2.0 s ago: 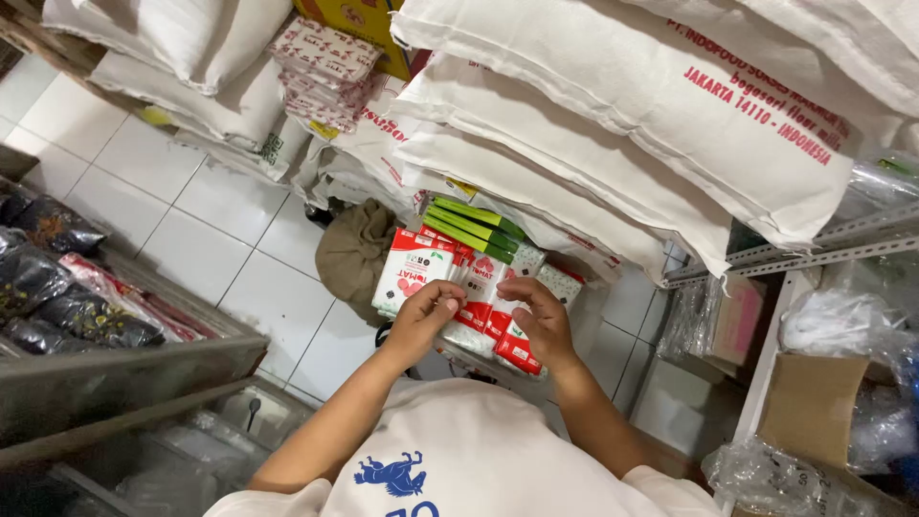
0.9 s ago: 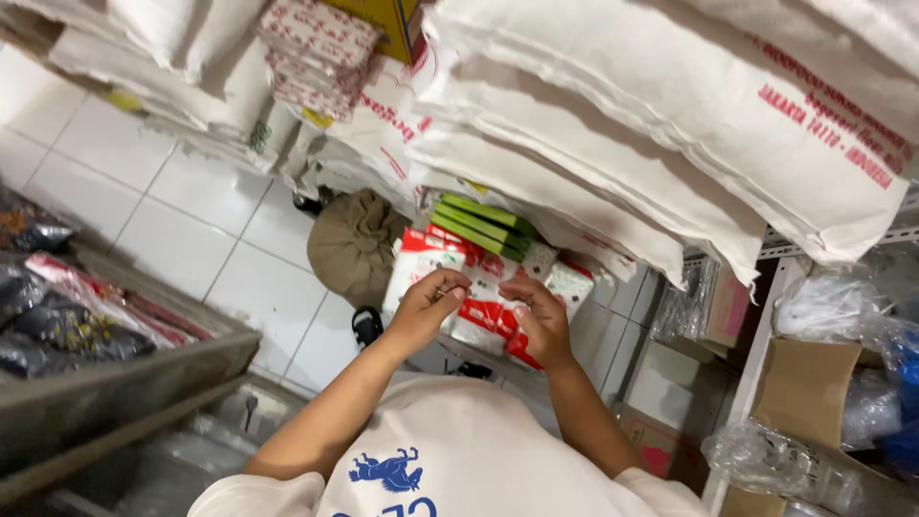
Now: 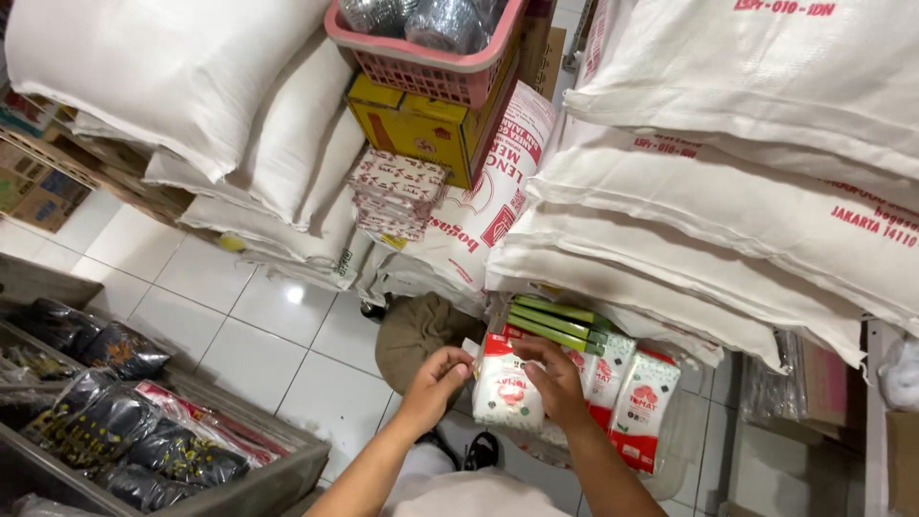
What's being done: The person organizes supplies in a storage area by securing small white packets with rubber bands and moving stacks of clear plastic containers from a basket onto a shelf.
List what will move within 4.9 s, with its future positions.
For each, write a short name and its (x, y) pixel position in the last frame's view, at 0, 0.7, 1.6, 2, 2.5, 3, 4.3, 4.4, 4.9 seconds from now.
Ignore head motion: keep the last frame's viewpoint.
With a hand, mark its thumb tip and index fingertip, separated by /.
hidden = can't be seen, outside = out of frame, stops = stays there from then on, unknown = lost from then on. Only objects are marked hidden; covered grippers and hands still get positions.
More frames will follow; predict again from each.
wrapped stack of clear fluted containers: (370, 11) (370, 11) (370, 11) outside (391, 5) (334, 112) (387, 325) (388, 327) (346, 368)
left hand: (463, 369)/(470, 362) (377, 282)/(387, 279) (312, 195)/(326, 190) (293, 127)/(308, 111) (301, 150)/(319, 140) (263, 119)/(304, 116) (360, 280)/(401, 297) (366, 289)/(405, 303) (347, 348)/(364, 338)
right hand: (526, 365)/(516, 343) (422, 290)/(418, 273) (325, 176)/(326, 151) (328, 12)/outside outside (289, 66)/(331, 37) (408, 315)/(415, 303) (387, 312)/(406, 303) (378, 369)/(371, 360)

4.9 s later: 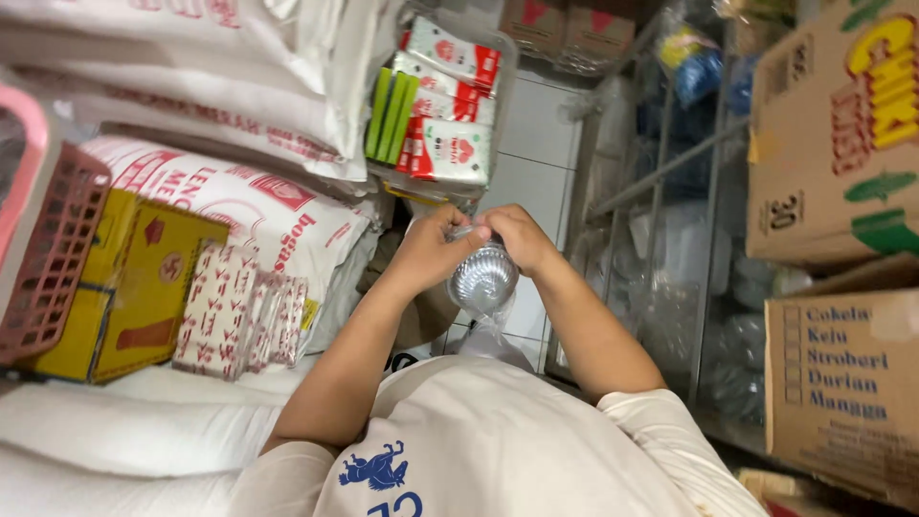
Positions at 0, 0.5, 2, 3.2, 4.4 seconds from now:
wrapped stack of clear fluted containers: (482, 276) (494, 245) (544, 192) outside outside
left hand: (480, 238)/(464, 235) (453, 219)/(473, 219) (488, 182)/(508, 181) outside outside
right hand: (488, 220)/(478, 235) (526, 221)/(506, 205) (572, 179)/(551, 146) outside outside

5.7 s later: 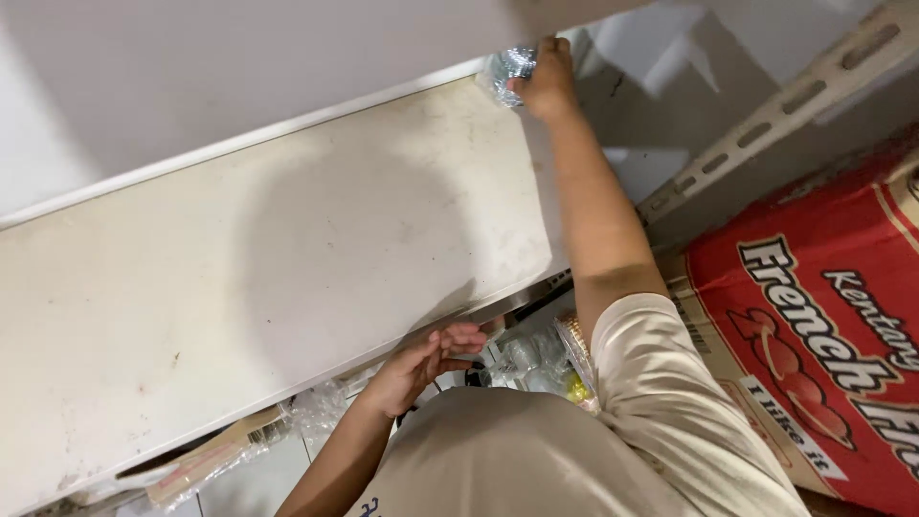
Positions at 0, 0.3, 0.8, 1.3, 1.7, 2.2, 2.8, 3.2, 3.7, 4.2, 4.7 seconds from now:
left hand: (434, 330)/(473, 330) (429, 330)/(468, 328) (332, 370)/(345, 355) outside outside outside outside outside outside outside outside
right hand: (511, 86)/(542, 38) (507, 84)/(558, 24) (409, 301)/(395, 290) (332, 472)/(306, 480) outside outside outside outside outside outside unknown

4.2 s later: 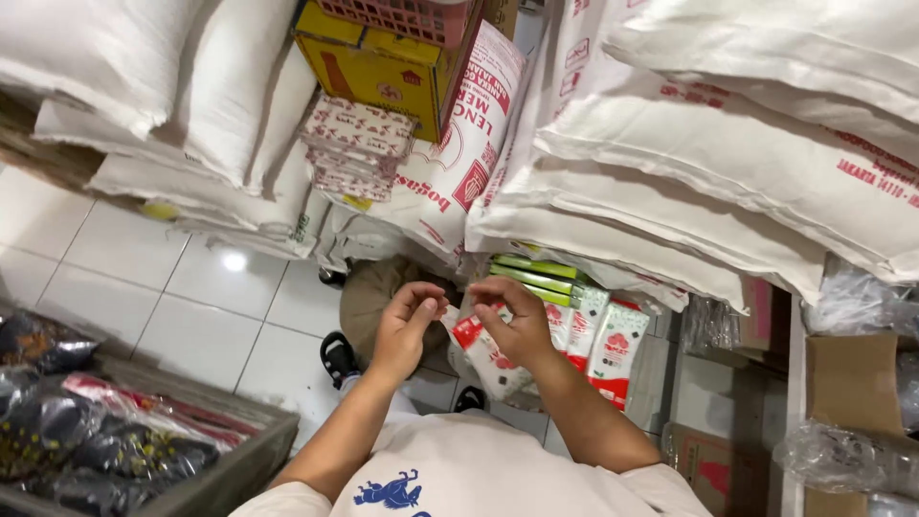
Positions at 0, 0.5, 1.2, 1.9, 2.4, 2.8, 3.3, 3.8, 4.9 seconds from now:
wrapped stack of clear fluted containers: hidden outside outside (257, 162) (283, 196) (265, 198) (252, 194) (237, 158) (439, 299)
left hand: (431, 301)/(437, 292) (305, 176)/(318, 170) (244, 163)/(263, 164) (248, 141)/(304, 157) (270, 174)/(320, 181) (245, 173)/(304, 192) (238, 163)/(290, 183) (239, 146)/(295, 159) (436, 249)/(463, 280)
right hand: (478, 307)/(474, 289) (362, 85)/(377, 46) outside (270, 200)/(324, 141) (320, 194)/(343, 170) (306, 175)/(312, 166) (311, 169)/(329, 150) (237, 197)/(284, 147) (486, 313)/(484, 287)

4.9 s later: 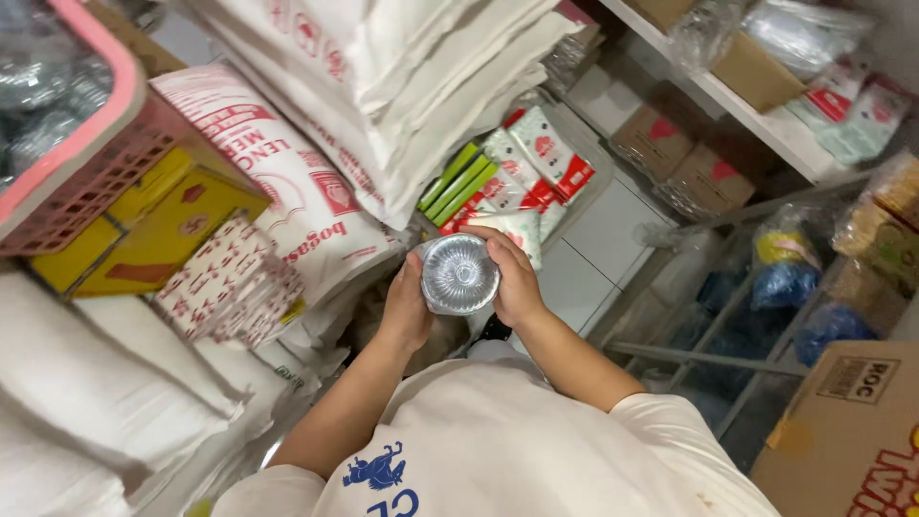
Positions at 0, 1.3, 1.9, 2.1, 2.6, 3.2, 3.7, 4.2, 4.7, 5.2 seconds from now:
wrapped stack of clear fluted containers: (459, 273) (688, 146) outside outside outside outside outside outside outside outside
left hand: (407, 253)/(442, 244) (616, 139)/(639, 149) (736, 21)/(751, 41) (803, 3)/(816, 26) outside outside outside outside outside outside
right hand: (491, 239)/(464, 228) (699, 124)/(669, 126) (857, 29)/outside (847, 37)/outside outside outside outside outside outside outside

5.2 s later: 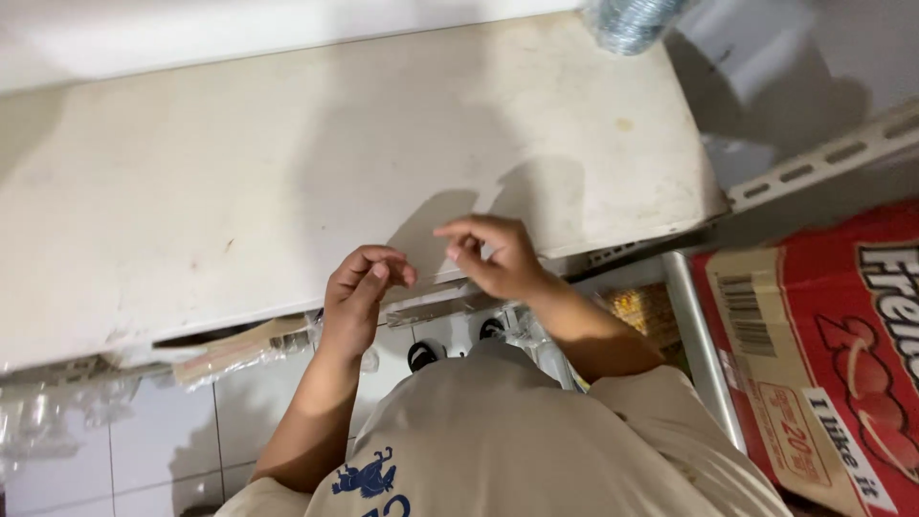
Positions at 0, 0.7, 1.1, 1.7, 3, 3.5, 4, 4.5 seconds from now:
left hand: (383, 265)/(399, 258) (340, 465)/(350, 462) outside outside outside outside outside outside
right hand: (446, 246)/(436, 235) (361, 428)/(342, 431) outside outside outside outside outside outside

